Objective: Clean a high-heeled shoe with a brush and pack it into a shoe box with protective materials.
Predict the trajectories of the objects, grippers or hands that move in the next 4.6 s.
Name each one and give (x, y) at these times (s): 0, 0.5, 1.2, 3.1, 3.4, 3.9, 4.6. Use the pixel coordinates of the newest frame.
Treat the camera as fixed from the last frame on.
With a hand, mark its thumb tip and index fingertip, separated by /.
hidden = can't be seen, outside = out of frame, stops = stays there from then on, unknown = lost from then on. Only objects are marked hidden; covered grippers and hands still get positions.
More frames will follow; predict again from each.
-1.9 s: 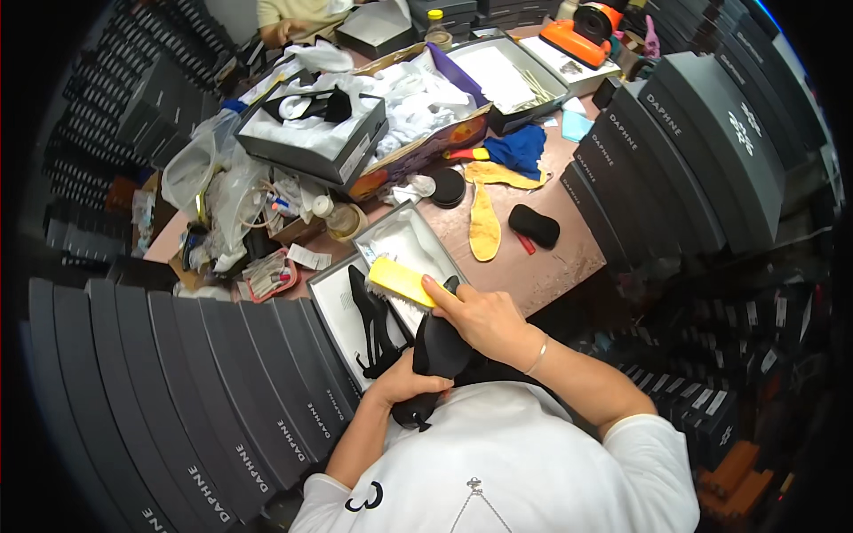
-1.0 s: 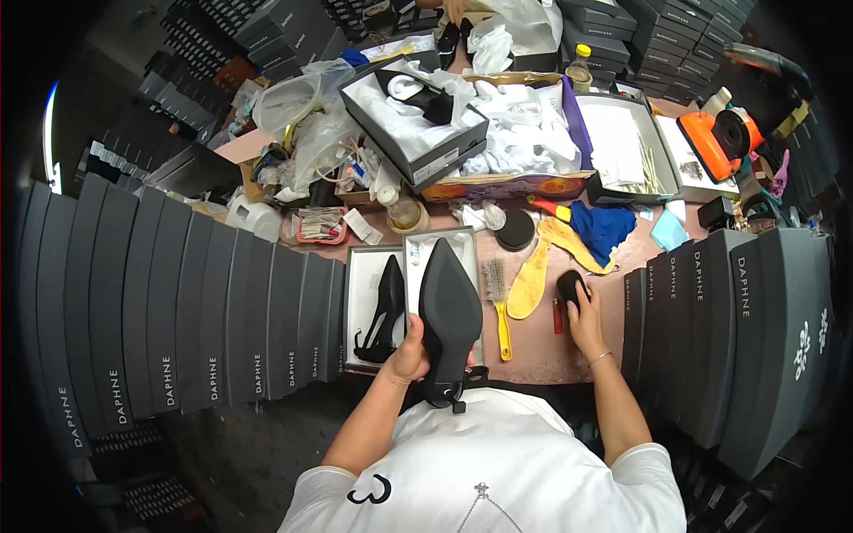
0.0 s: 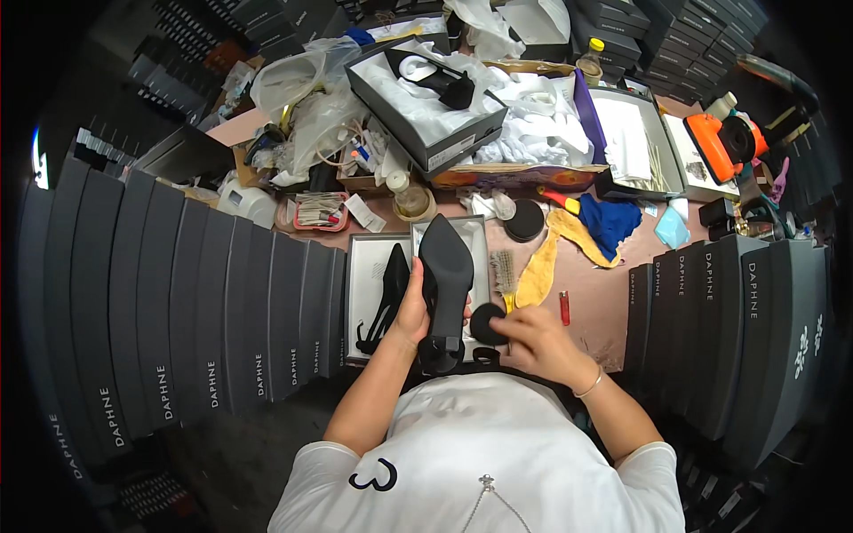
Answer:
black high-heeled shoe: (444, 290) (426, 292) (416, 267) (424, 265) (416, 281) (384, 321) (402, 327)
black oval sponge: (489, 324) (467, 326) (451, 307) (523, 324) (523, 324) (523, 324) (514, 322)
left hand: (411, 256)/(463, 277) (379, 256)/(433, 260) (365, 243)/(427, 247) (378, 256)/(431, 257) (379, 280)/(421, 277) (401, 322)/(446, 322) (415, 308)/(435, 311)
right hand: (517, 345)/(495, 323) (497, 350)/(478, 323) (485, 336)/(466, 305) (470, 357)/(468, 324) (461, 347)/(472, 288) (454, 350)/(432, 312) (516, 326)/(523, 298)

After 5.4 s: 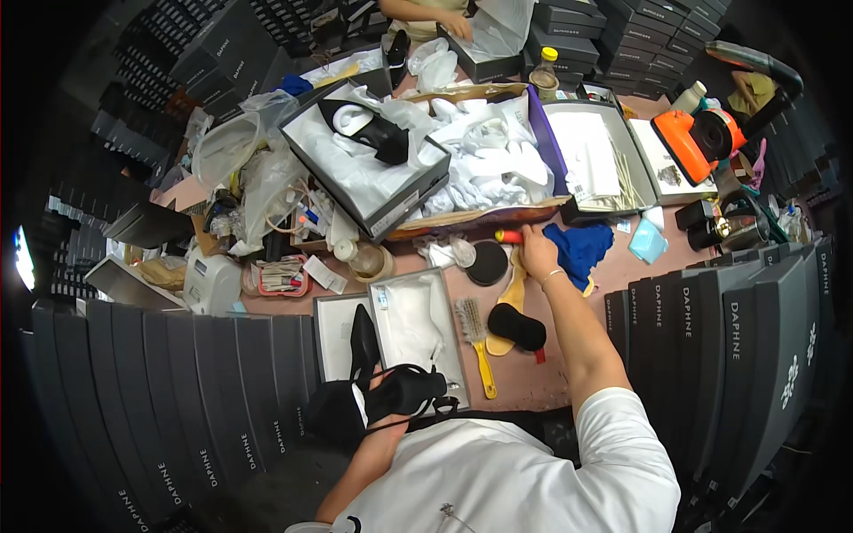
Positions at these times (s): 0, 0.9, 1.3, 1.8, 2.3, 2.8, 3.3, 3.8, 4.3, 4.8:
black high-heeled shoe: (369, 402) (375, 376) (397, 366) (377, 372) (360, 381) (342, 355) (341, 343) (381, 366) (489, 348) (514, 345)
small red and yellow brush: (513, 237) (551, 310) (468, 374) (426, 422) (412, 377) (455, 376) (549, 297) (540, 312) stops
white translucent shoe bag: (416, 326) (416, 326) (416, 326) (416, 326) (416, 326) (416, 326) (416, 326) (416, 326) (416, 326) (424, 348)
left hand: (372, 368)/(390, 370) (380, 348)/(407, 347) (383, 346)/(396, 338) (370, 356)/(385, 351) (364, 357)/(378, 350) (352, 344)/(365, 339) (364, 343)/(388, 341) (413, 369)/(434, 370) (479, 432)/(487, 423) (409, 301)/(405, 298)
right hand: (523, 245)/(524, 232) (551, 337)/(554, 319) (493, 400)/(478, 369) (445, 435)/(422, 421) (439, 400)/(414, 380) (475, 401)/(452, 378) (531, 331)/(538, 306) (444, 364)/(427, 356) (499, 417)/(495, 385) (525, 415)/(513, 382)

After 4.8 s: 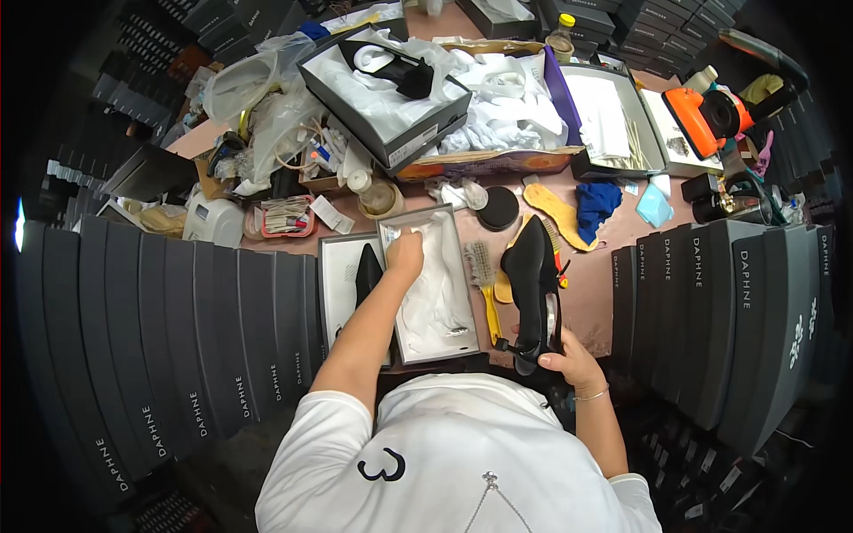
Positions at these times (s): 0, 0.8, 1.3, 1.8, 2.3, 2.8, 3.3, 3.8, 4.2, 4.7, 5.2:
black high-heeled shoe: (530, 286) (574, 324) (514, 376) (437, 357) (473, 378) (531, 386) (486, 316) (505, 323) (450, 261) (360, 307) (354, 289)
white translucent shoe bag: (432, 290) (438, 279) (453, 333) (421, 333) (427, 343) (494, 332) (486, 329) (493, 341) (449, 274) (362, 316) (355, 298)
left hand: (419, 244)/(415, 241) (413, 274)/(398, 285) (445, 361)/(456, 337) (421, 359)/(422, 340) (411, 390)/(417, 373) (489, 355)/(494, 335) (500, 399)/(525, 389) (465, 431)/(491, 420) (424, 313)/(445, 298) (350, 354)/(371, 341) (337, 325)/(367, 313)
right hand: (539, 360)/(525, 327) (607, 408)/(554, 361) (539, 428)/(514, 374) (489, 450)/(471, 392) (500, 421)/(490, 364) (585, 398)/(520, 378) (493, 375)/(488, 348) (479, 336)/(477, 317) (441, 347)/(432, 321) (423, 259)/(410, 225) (465, 251)/(445, 221)

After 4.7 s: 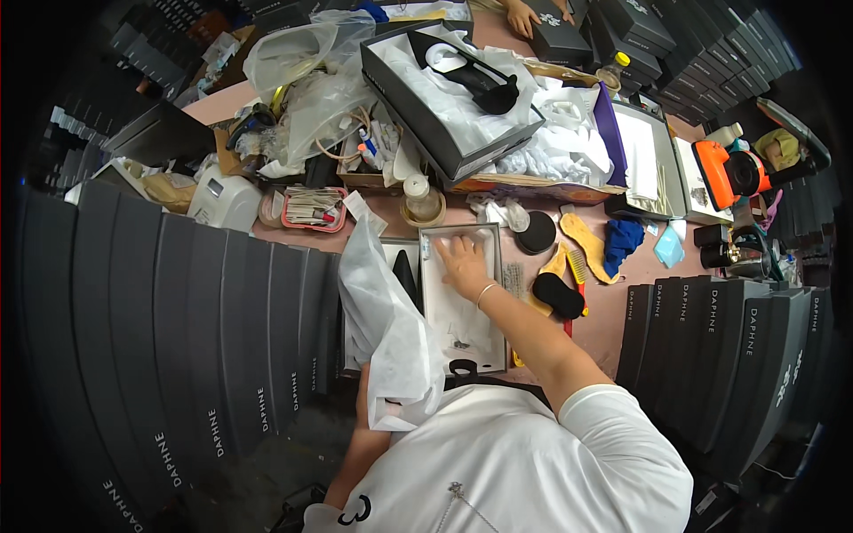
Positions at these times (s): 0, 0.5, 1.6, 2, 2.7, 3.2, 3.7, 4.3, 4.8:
black high-heeled shoe: (384, 317) (387, 300) (557, 305) (562, 288) (442, 321) (453, 326) stops
white translucent shoe bag: (388, 326) (389, 311) (553, 312) (558, 295) (443, 321) (455, 329) stops
white teardrop-shaped pad: hidden (558, 220) (609, 240) stops
left hand: (370, 365)/(392, 352) (367, 337)/(397, 326) (491, 372)/(488, 334) (465, 366)/(466, 354) (431, 306)/(430, 298) (453, 441)/(459, 429) (441, 454)/(444, 434) (444, 434)/(458, 424) (464, 426)/(480, 422)
right hand: (448, 271)/(439, 236) (502, 271)/(488, 240) (544, 319)/(538, 300) (552, 319)/(541, 289) (441, 338)/(454, 316) (504, 447)/(501, 438) (489, 423)/(490, 405) (548, 402)/(543, 397) (530, 428)/(534, 424)

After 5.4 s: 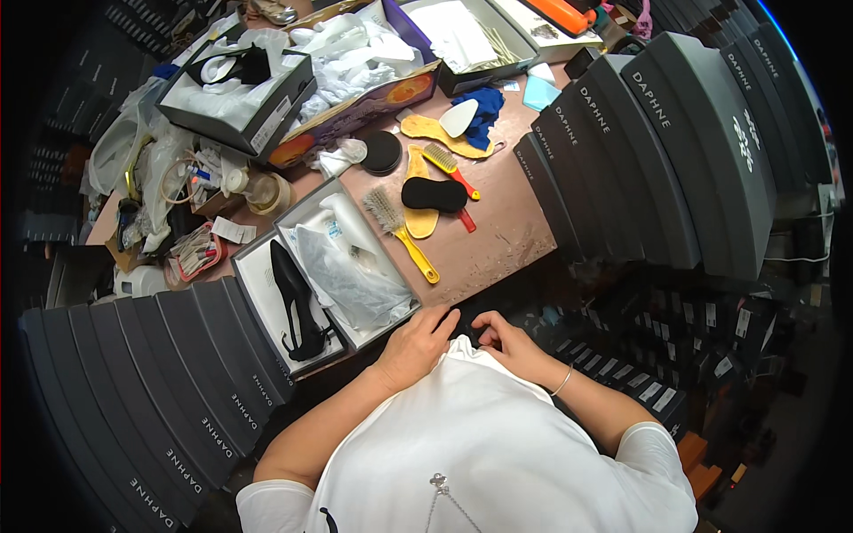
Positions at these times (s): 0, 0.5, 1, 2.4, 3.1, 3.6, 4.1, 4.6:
black high-heeled shoe: (346, 277) (346, 277) (346, 277) (346, 277) (337, 273) (385, 204) (329, 244) (298, 302)
white translucent shoe bag: (349, 280) (349, 280) (349, 280) (349, 280) (334, 274) (383, 209) (326, 248) (296, 305)
white translucent shoe bag: (355, 229) (355, 229) (355, 229) (355, 229) (355, 229) (355, 229) (241, 273) (334, 248)
left hand: (445, 346)/(456, 315) (460, 347)/(468, 334) (464, 334)/(463, 334) (363, 390)/(365, 394) (320, 306)/(319, 298) (384, 252)/(356, 242) (259, 272)/(249, 261) (328, 248)/(334, 247)
right hand: (478, 349)/(475, 327) (472, 356)/(459, 328) (481, 350)/(459, 320) (440, 298)/(449, 292) (370, 285)/(376, 278) (441, 247)/(434, 241) (381, 278)/(383, 273) (379, 252)/(371, 235)

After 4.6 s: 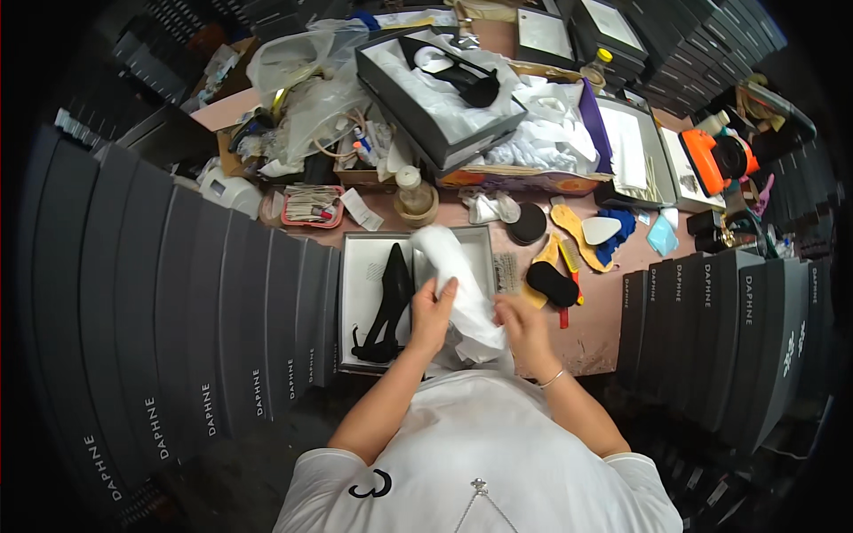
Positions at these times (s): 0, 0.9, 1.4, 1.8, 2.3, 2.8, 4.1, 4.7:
black high-heeled shoe: (389, 304) (389, 304) (389, 304) (389, 304) (389, 314) (391, 311) (499, 326) (536, 315)
white translucent shoe bag: (460, 286) (507, 326) (472, 394) (363, 432) (334, 433) (331, 415) (482, 286) (511, 285)
left hand: (453, 282)/(454, 283) (501, 346)/(501, 318) (425, 390)/(436, 370) (320, 436)/(323, 425) (328, 405)/(335, 391) (323, 370)/(331, 362) (484, 289)/(487, 277) (476, 338)/(480, 320)
right hand: (499, 312)/(499, 294) (512, 332)/(501, 333) (487, 391)/(491, 385) (389, 378)/(377, 341) (398, 366)/(392, 338) (389, 367)/(388, 338) (517, 362)/(509, 336) (571, 315)/(548, 297)

